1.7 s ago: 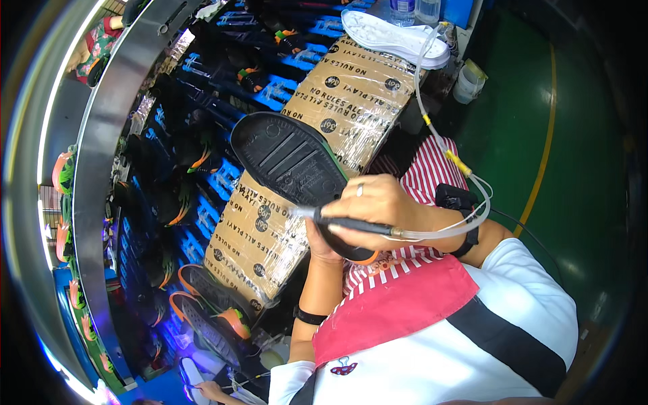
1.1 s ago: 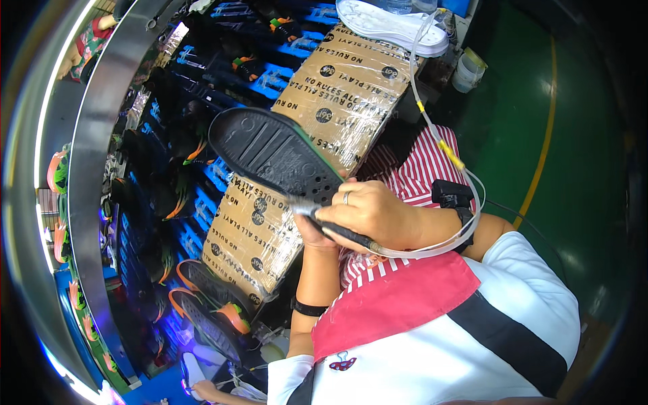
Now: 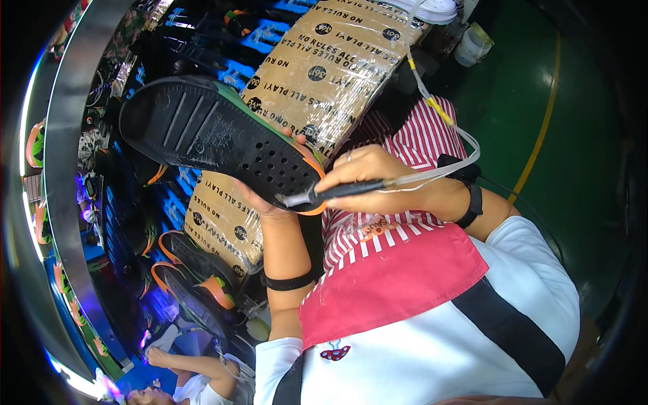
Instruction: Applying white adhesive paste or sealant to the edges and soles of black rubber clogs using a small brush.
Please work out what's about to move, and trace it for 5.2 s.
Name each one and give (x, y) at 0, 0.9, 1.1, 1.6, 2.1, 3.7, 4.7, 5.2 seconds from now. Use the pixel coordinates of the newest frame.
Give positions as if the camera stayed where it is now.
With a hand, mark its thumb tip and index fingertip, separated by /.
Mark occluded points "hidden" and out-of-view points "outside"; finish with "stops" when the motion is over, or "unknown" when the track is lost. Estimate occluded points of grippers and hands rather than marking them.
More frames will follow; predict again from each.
tube-fed glue brush: (336, 191) (349, 212) (345, 202) (353, 212) (345, 198) (300, 115) (293, 150) (297, 183)
black sole with orange-green trim: (223, 140) (293, 113) (321, 112) (332, 138) (326, 132) hidden hidden hidden
left hand: (227, 177)/(260, 129) (256, 148)/(281, 133) (275, 138)/(298, 137) (295, 141)/(313, 150) (287, 139)/(306, 148) unknown
right hand: (335, 207)/(322, 194) (351, 220)/(336, 209) (346, 216)/(330, 204) (355, 222)/(339, 215) (350, 215)/(334, 204) (286, 117)/(291, 105) (296, 146)/(296, 133) (292, 182)/(281, 170)

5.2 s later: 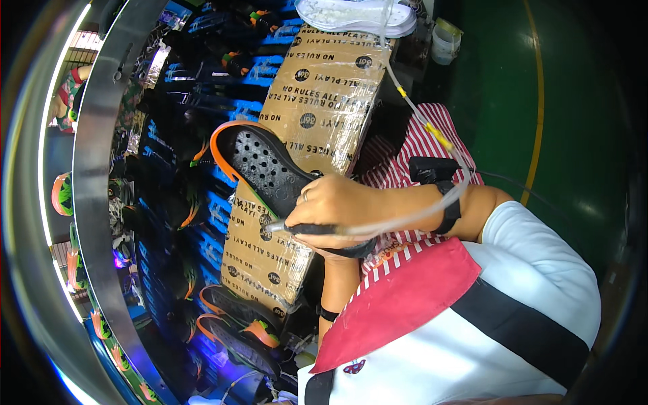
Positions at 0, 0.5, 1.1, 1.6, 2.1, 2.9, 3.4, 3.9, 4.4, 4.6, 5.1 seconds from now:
tube-fed glue brush: (309, 229) (315, 224) (330, 240) (338, 230) (349, 245) (365, 250) (359, 247) (371, 247) (355, 223) (354, 189) (346, 203)
black sole with orange-green trim: hidden hidden (241, 197) (227, 196) (269, 177) (340, 194) (333, 210) (314, 218) (325, 210) (329, 206) (301, 188)
right hand: (304, 228)/(293, 220) (312, 240)/(299, 230) (329, 250)/(314, 241) (340, 248)/(324, 239) (355, 256)/(337, 250) (374, 258)/(356, 256) (368, 257)/(351, 253) (377, 252)/(361, 249) (355, 238)/(343, 224) (350, 199)/(344, 193) (343, 209)/(333, 196)

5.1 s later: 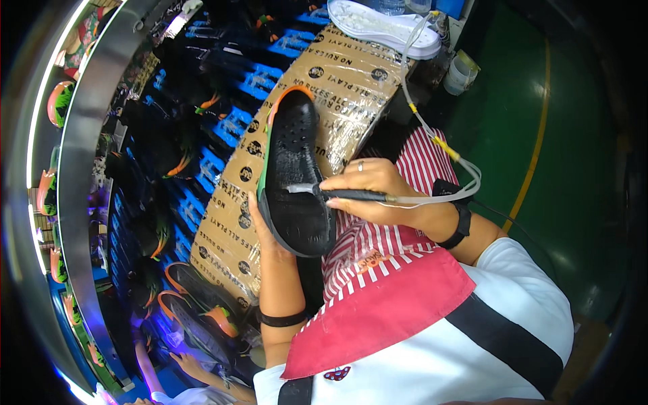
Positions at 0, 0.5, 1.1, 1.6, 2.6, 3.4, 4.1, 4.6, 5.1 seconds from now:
tube-fed glue brush: (342, 193) (366, 152) (382, 145) (372, 161) (373, 167) (345, 193) (335, 158) (319, 161) (314, 160)
black sole with orange-green trim: (295, 174) (259, 158) (95, 17) (95, 17) (95, 17) hidden hidden hidden hidden
black sole with orange-green trim: hidden hidden (57, 93) (58, 100) (184, 160) (273, 170) (250, 199) (168, 345) (186, 343)
left hand: (255, 192)/(283, 170) (225, 210)/(263, 163) (71, 50)/(80, 46) (40, 115)/(46, 115) (183, 183)/(212, 139) (265, 195)/(295, 171) (237, 235)/(252, 211) (172, 354)/(169, 335) (187, 351)/(188, 339)
right hand: (337, 199)/(330, 184) (361, 161)/(354, 148) (378, 152)/(372, 141) (370, 168)/(361, 157) (380, 172)/(370, 160) (343, 203)/(336, 189) (349, 155)/(337, 143) (325, 154)/(317, 149) (324, 152)/(317, 148)

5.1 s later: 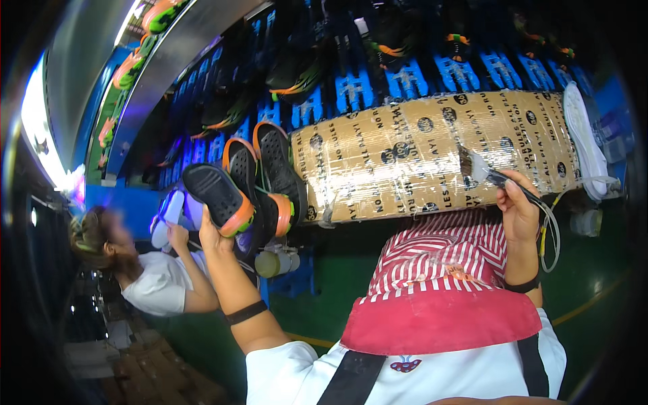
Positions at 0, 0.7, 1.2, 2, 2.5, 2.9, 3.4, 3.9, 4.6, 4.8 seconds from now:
tube-fed glue brush: (496, 177) (516, 150) (525, 158) (518, 158) (519, 162) (518, 167) (514, 163) stops
black sole with orange-green trim: (218, 197) (221, 208) (216, 213) stops
black sole with orange-green trim: hidden (166, 17) outside outside outside outside outside outside stops
left hand: (208, 203)/(219, 194) (193, 209)/(200, 215) outside outside outside outside outside outside outside (364, 121)/(339, 103)
right hand: (510, 182)/(503, 172) (526, 153)/(521, 147) (536, 163)/(530, 154) (529, 166)/(523, 155) (530, 170)/(524, 160) (528, 172)/(522, 163) (525, 170)/(518, 161) (515, 166)/(509, 159) (523, 163)/(516, 156) (523, 163)/(516, 155)

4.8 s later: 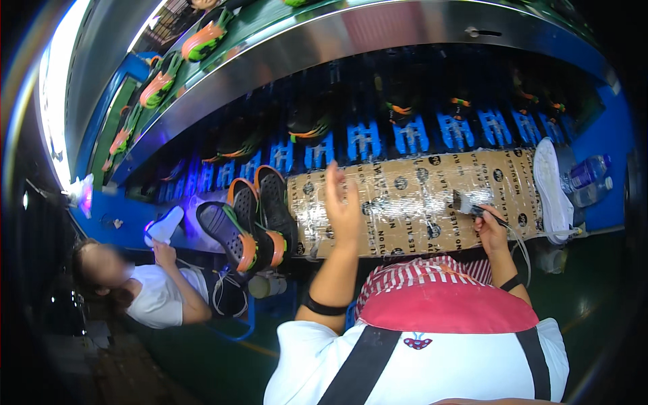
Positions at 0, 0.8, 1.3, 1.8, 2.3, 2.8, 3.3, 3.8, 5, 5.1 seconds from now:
tube-fed glue brush: (477, 211) (490, 203) (482, 205) (483, 206) (479, 207) (476, 206) (478, 209) (475, 209) (479, 206) (482, 207)
black sole with orange-green trim: (299, 2) (299, 2) (299, 2) outside (317, 43) (336, 154) (362, 186) (369, 181) (319, 202) (306, 212)
left hand: (353, 182)/(336, 165) (274, 240)/(262, 232) (293, 127)/(264, 98) outside (279, 73)/(335, 40) (324, 182)/(369, 160) (353, 203)/(391, 195) (362, 201)/(401, 194) (315, 215)/(336, 203) (302, 224)/(316, 210)
right hand: (486, 213)/(482, 206) (500, 206)/(494, 200) (492, 208)/(488, 203) (493, 209)/(487, 202) (490, 209)/(483, 203) (487, 208)/(481, 200) (488, 212)/(480, 205) (485, 213)/(478, 205) (488, 208)/(483, 202) (491, 208)/(486, 202)

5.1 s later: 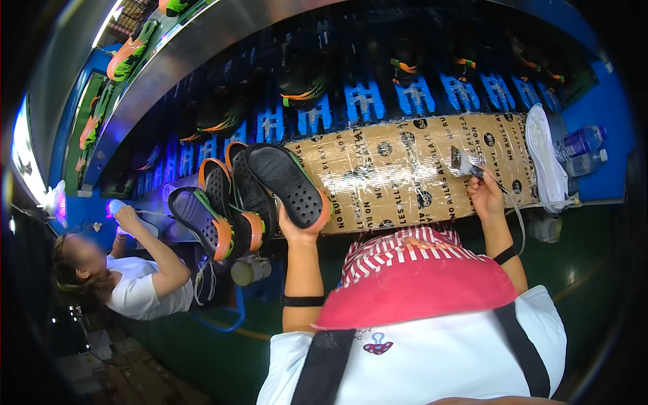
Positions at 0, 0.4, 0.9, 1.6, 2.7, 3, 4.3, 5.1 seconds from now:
black sole with orange-green trim: (174, 5) (174, 5) (174, 5) (174, 5) (174, 5) outside (275, 102) (346, 169)
left hand: (285, 199)/(298, 182) (268, 218)/(274, 208) (283, 214)/(269, 191) (282, 214)/(267, 194) (141, 21)/(112, 17) outside (274, 135)/(327, 101) (340, 179)/(369, 175)

